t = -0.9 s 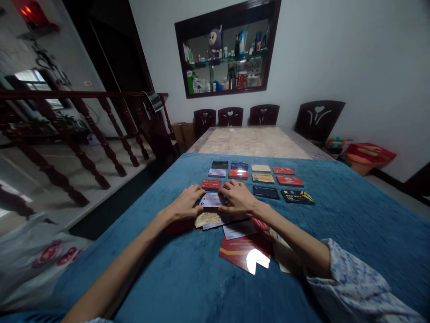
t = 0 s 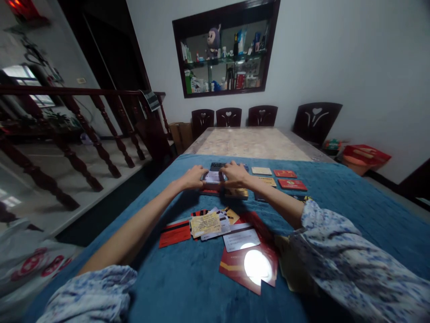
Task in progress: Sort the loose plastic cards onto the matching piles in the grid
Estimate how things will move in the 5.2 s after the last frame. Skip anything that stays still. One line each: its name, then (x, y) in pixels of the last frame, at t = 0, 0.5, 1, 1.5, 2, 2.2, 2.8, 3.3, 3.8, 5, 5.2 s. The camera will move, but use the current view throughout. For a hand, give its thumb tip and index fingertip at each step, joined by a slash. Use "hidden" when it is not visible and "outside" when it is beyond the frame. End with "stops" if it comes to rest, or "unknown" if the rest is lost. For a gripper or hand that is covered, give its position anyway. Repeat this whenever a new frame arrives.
left hand: (204, 183)/(209, 175) (207, 178)/(211, 173) (207, 179)/(212, 177) (207, 180)/(212, 177) (205, 180)/(211, 177) (203, 179)/(209, 175) (196, 188)/(202, 182) (196, 209)/(203, 206) (199, 227)/(200, 228) (198, 234)/(206, 222) (197, 232)/(203, 225)
right hand: (220, 185)/(221, 178) (222, 180)/(222, 174) (222, 180)/(223, 176) (223, 180)/(222, 175) (224, 180)/(223, 176) (222, 181)/(224, 175) (222, 185)/(221, 182) (217, 214)/(212, 210) (219, 229)/(212, 221) (214, 228)/(214, 225) (213, 226)/(213, 225)

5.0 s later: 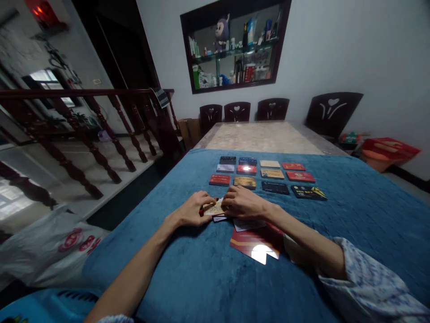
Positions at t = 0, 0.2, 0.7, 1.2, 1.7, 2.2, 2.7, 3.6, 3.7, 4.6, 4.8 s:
gold plastic card: (215, 208) (215, 207) (216, 200) (218, 197) (217, 193) (218, 193) (217, 193) (216, 191) stops
left hand: (210, 216)/(217, 207) (210, 215)/(215, 210) (210, 202)/(212, 204) (208, 197)/(214, 197) (206, 194)/(213, 193) (205, 195)/(212, 189) (205, 196)/(211, 190) (204, 196)/(211, 187) (204, 196)/(211, 187) (209, 197)/(212, 182) (209, 196)/(212, 182)
right hand: (225, 212)/(224, 210) (224, 210)/(223, 210) (225, 200)/(224, 203) (227, 195)/(225, 197) (228, 192)/(225, 193) (231, 192)/(224, 189) (230, 196)/(222, 188) (233, 196)/(222, 185) (233, 196)/(221, 185) (230, 194)/(223, 181) (228, 194)/(224, 183)

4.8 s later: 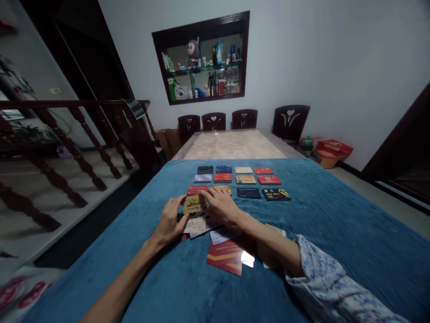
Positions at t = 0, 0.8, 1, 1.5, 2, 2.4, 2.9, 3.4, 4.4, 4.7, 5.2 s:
gold plastic card: (195, 204) (208, 200) (219, 191) (236, 173) (243, 165) (244, 166) (244, 168) stops
left hand: (186, 213)/(188, 196) (200, 208)/(204, 193) (208, 201)/(211, 186) (228, 181)/(229, 172) (236, 171)/(237, 167) (237, 170)/(238, 169) (237, 174)/(237, 173) (236, 174)/(238, 173) (230, 172)/(233, 174) (221, 180)/(225, 181) (198, 199)/(206, 200)
right hand: (205, 207)/(200, 196) (221, 204)/(215, 192) (230, 198)/(224, 187) (244, 179)/(243, 172) (252, 170)/(250, 167) (251, 169)/(250, 167) (251, 171)/(250, 171) (252, 173)/(248, 172) (248, 168)/(246, 170) (239, 173)/(238, 176) (215, 194)/(213, 196)

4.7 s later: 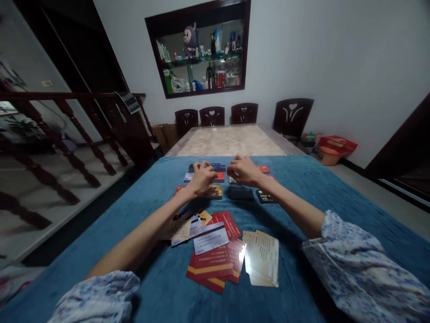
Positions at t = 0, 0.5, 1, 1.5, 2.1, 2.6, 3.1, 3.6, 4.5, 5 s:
gold plastic card: (173, 231) (173, 231) (173, 231) (173, 231) (176, 234) (177, 232) (177, 229) (180, 222) (181, 215) (181, 211)
left hand: (212, 180)/(216, 181) (184, 201)/(194, 202) (169, 216)/(174, 217) (170, 234)/(178, 225) (177, 243)/(184, 230) (172, 243)/(181, 230) (170, 238)/(176, 234) (167, 225)/(174, 227) (169, 221)/(177, 211) (169, 218)/(175, 210)
right hand: (231, 173)/(230, 176) (202, 197)/(201, 198) (186, 222)/(182, 219) (185, 235)/(182, 225) (188, 238)/(187, 231) (188, 241)/(189, 232) (187, 232)/(187, 229) (191, 217)/(186, 216) (194, 214)/(185, 205) (195, 215)/(185, 202)

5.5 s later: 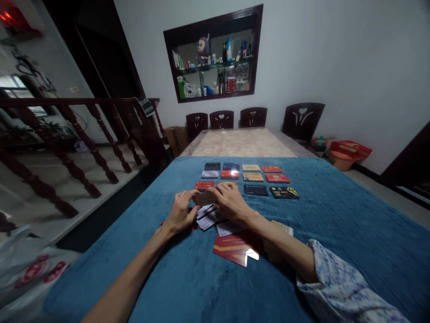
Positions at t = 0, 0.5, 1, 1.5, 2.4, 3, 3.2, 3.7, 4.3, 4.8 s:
gold plastic card: (204, 197) (211, 196) (224, 191) (239, 181) (253, 167) (254, 164) (254, 164) (254, 165) stops
left hand: (196, 206)/(199, 195) (203, 205)/(205, 192) (214, 200)/(218, 185) (229, 188)/(233, 177) (243, 172)/(244, 166) (244, 170)/(246, 166) (244, 170)/(246, 167) (242, 170)/(245, 170) (241, 171)/(244, 171) (241, 166)/(244, 163)
right hand: (215, 198)/(206, 190) (223, 200)/(213, 189) (234, 194)/(226, 184) (250, 187)/(243, 176) (261, 171)/(256, 165) (261, 169)/(259, 167) (260, 169)/(259, 168) (262, 169)/(258, 169) (261, 170)/(257, 170) (259, 166)/(254, 162)

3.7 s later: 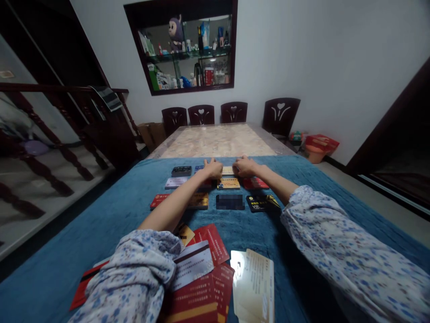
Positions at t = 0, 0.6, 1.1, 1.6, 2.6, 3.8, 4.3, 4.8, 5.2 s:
black card with pale striped back: (169, 253) (169, 253) (169, 253) (169, 253) (169, 253) (166, 248) (166, 239) (166, 234) (164, 231)
left hand: (217, 176)/(221, 176) (216, 177)/(220, 176) (214, 171)/(219, 167) (194, 186)/(200, 187) (155, 255)/(159, 251) (143, 261)/(147, 267) (143, 250)/(153, 250) (145, 246)/(154, 245) (145, 248)/(153, 249)
right hand: (239, 174)/(235, 173) (239, 174)/(234, 174) (236, 171)/(231, 165) (226, 175)/(224, 178) (181, 242)/(175, 234) (180, 244)/(172, 241) (182, 238)/(182, 237) (182, 232)/(181, 232) (168, 227)/(167, 227)

